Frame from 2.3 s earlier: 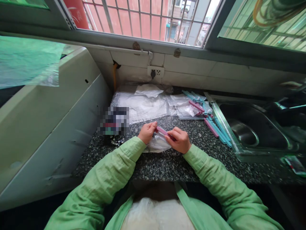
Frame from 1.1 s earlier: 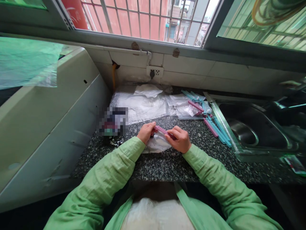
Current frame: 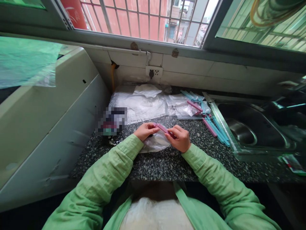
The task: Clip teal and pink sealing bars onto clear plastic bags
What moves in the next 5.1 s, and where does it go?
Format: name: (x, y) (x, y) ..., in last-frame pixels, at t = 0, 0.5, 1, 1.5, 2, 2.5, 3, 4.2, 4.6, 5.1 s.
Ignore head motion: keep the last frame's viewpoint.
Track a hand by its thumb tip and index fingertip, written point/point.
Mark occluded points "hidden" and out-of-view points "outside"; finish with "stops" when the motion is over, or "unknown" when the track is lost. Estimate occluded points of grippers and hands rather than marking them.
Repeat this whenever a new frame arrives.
pink sealing clip: (162, 128) (163, 128) (167, 127) (169, 127) (170, 128) (170, 126) (170, 124) (172, 126) stops
clear plastic bag: (156, 142) (156, 140) (156, 136) (155, 135) (154, 134) (152, 134) (150, 132) (152, 133) stops
left hand: (161, 130)/(160, 130) (159, 128)/(156, 129) (158, 125)/(156, 127) (155, 123)/(153, 124) (155, 122)/(151, 123) (153, 121)/(148, 121) (151, 119)/(146, 119) (152, 120)/(148, 121) (154, 121)/(149, 122) (155, 122)/(151, 123)
right hand: (166, 133)/(167, 132) (168, 132)/(168, 130) (171, 130)/(170, 128) (173, 128)/(173, 129) (175, 128)/(175, 128) (177, 127)/(176, 126) (180, 125)/(178, 125) (174, 129)/(174, 125) (171, 129)/(170, 128) (171, 130)/(171, 129)

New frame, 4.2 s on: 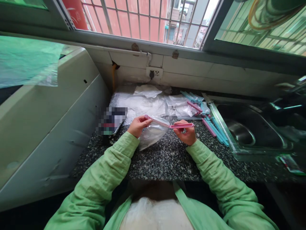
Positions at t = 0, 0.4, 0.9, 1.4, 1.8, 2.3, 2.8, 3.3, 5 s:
pink sealing clip: (172, 127) (172, 128) (173, 128) (172, 128) (173, 128) (173, 128) (173, 128) (173, 127) (176, 121)
left hand: (153, 120)/(148, 121) (154, 121)/(150, 122) (155, 122)/(152, 123) (155, 122)/(152, 124) (155, 122)/(155, 125) (156, 123)/(155, 125) (156, 123)/(155, 126) (156, 114)/(153, 116) unknown
right hand: (174, 129)/(174, 125) (171, 129)/(170, 128) (171, 130)/(171, 129) (171, 130)/(170, 130) (171, 130)/(171, 130) (172, 129)/(171, 129) (172, 129)/(171, 130) (170, 128)/(170, 128) (175, 122)/(175, 122)

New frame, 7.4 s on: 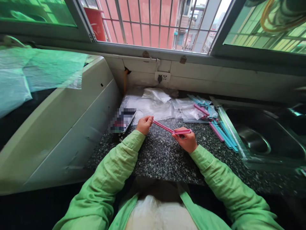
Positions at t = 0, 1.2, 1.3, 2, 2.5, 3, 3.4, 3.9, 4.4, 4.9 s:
pink sealing clip: (172, 132) (171, 132) (170, 132) (168, 131) (167, 130) (166, 131) (166, 131) (165, 131) (165, 132) (168, 130)
left hand: (155, 116)/(151, 123) (158, 117)/(152, 125) (158, 117)/(152, 125) (159, 119)/(154, 126) (161, 120)/(155, 127) (161, 120)/(155, 128) (162, 121)/(156, 128) (162, 122)/(156, 129) (162, 122)/(157, 129) (166, 126)/(160, 130)

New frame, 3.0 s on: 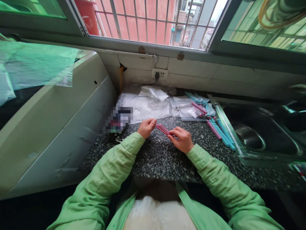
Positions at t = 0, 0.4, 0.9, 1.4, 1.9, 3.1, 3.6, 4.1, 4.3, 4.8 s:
left hand: (159, 119)/(153, 127) (159, 120)/(153, 127) (159, 120)/(153, 128) (159, 121)/(154, 128) (164, 125)/(157, 129) (162, 124)/(158, 127) stops

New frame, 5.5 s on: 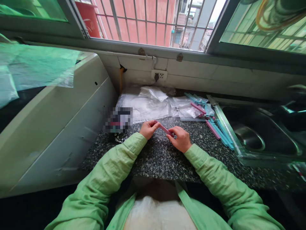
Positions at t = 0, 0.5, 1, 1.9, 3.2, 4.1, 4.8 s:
pink sealing clip: (164, 129) (168, 129) (192, 131) (214, 130) hidden (209, 130) (209, 130)
pink sealing clip: (198, 107) (198, 107) (198, 107) (198, 107) (192, 109) (188, 114) (165, 122)
small clear plastic bag: (189, 112) (189, 112) (189, 112) (189, 112) (188, 113) (185, 119) (163, 129)
left hand: (162, 123)/(159, 127) (164, 123)/(161, 127) (187, 125)/(184, 125) (209, 124)/(202, 122) (191, 102)/(189, 103) (185, 108)/(183, 110) (163, 118)/(161, 119)
right hand: (167, 134)/(168, 133) (172, 133)/(172, 134) (194, 135)/(194, 136) (213, 134)/(214, 134) (193, 111)/(197, 112) (192, 118)/(193, 119) (170, 129)/(173, 131)

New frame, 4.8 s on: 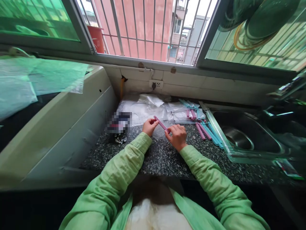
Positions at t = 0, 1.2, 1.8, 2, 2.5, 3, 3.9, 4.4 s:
pink sealing clip: (161, 124) (159, 130) (158, 131) stops
small clear plastic bag: (159, 130) (155, 140) (155, 141) (155, 142) (155, 144) stops
left hand: (159, 121)/(157, 121) (158, 129)/(156, 130) (153, 122)/(153, 131) (155, 123)/(153, 133) stops
right hand: (166, 130)/(168, 132) (161, 134)/(163, 134) (161, 135)/(163, 136) (161, 136)/(163, 136) (160, 136)/(164, 138) stops

